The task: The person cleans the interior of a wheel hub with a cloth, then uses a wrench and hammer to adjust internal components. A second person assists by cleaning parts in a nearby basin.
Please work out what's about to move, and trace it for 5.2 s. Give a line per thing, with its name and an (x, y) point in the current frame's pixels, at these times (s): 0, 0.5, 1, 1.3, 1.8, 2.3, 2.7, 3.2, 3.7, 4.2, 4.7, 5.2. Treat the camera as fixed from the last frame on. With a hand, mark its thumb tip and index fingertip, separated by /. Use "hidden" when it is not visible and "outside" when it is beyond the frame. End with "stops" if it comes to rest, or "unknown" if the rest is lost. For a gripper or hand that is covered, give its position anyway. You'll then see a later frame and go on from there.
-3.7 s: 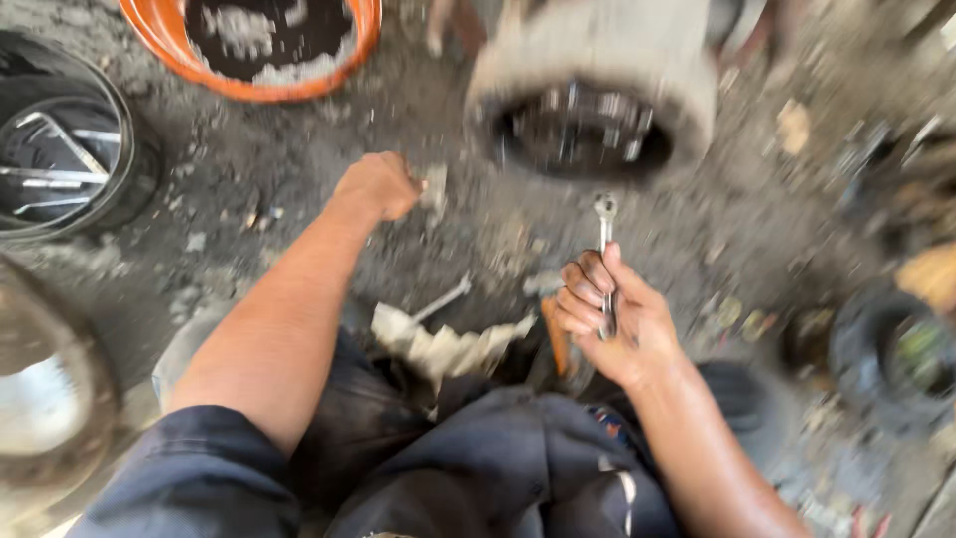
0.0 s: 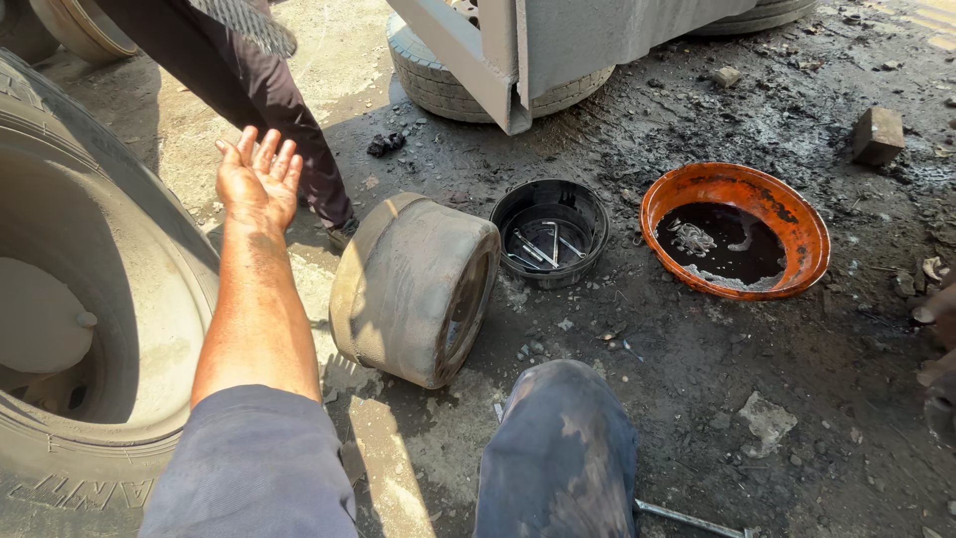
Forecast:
wire brush with dark handle: (236, 18) (254, 95) (520, 306) (811, 499) outside outside outside outside outside outside (880, 527) (935, 422)
white cloth rag: hidden hidden outside outside outside outside outside outside (650, 493) (638, 466) (649, 475) (634, 471)
left hand: (206, 127)/(249, 110) (225, 93)/(261, 65) (502, 226)/(536, 217) (801, 430)/(813, 467) outside outside outside outside (720, 490)/(716, 461) (695, 443)/(685, 417) (705, 455)/(694, 427) (688, 451)/(675, 422)

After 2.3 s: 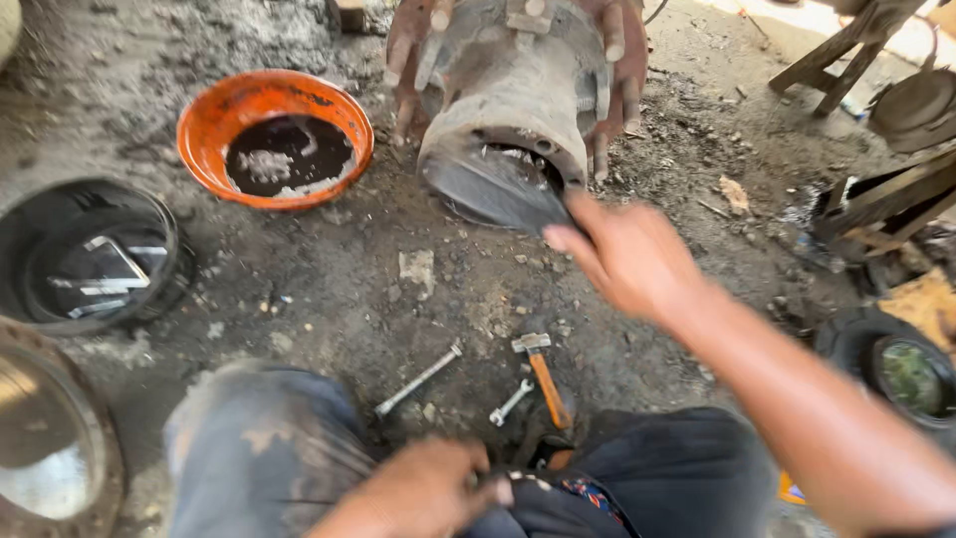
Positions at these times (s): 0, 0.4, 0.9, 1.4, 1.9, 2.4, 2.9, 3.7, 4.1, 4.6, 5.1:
wire brush with dark handle: (515, 200) (645, 312) (603, 210) (576, 213) (554, 240) (480, 287) (453, 204) (455, 258) (530, 282) (529, 276) (644, 186)
white cloth rag: (439, 481) (424, 466) (408, 450) (336, 417) (318, 405) (336, 399) (325, 408) (311, 420) (331, 415) stops
left hand: (512, 488)/(483, 468) (505, 478)/(482, 460) (437, 445)/(428, 417) (385, 359)/(375, 339) (350, 342)/(337, 327) (366, 342)/(352, 326) (356, 349)/(338, 335) (339, 363)/(320, 356) (359, 358)/(340, 342) stops
right hand: (553, 240)/(582, 226) (640, 304)/(663, 312) (604, 221)/(622, 236) (590, 240)/(611, 239) (564, 264)/(577, 264) (500, 297)/(519, 298) (461, 241)/(466, 258) (484, 285)/(501, 279) (529, 293)/(550, 307) (539, 278)/(569, 291) (656, 224)/(675, 224)

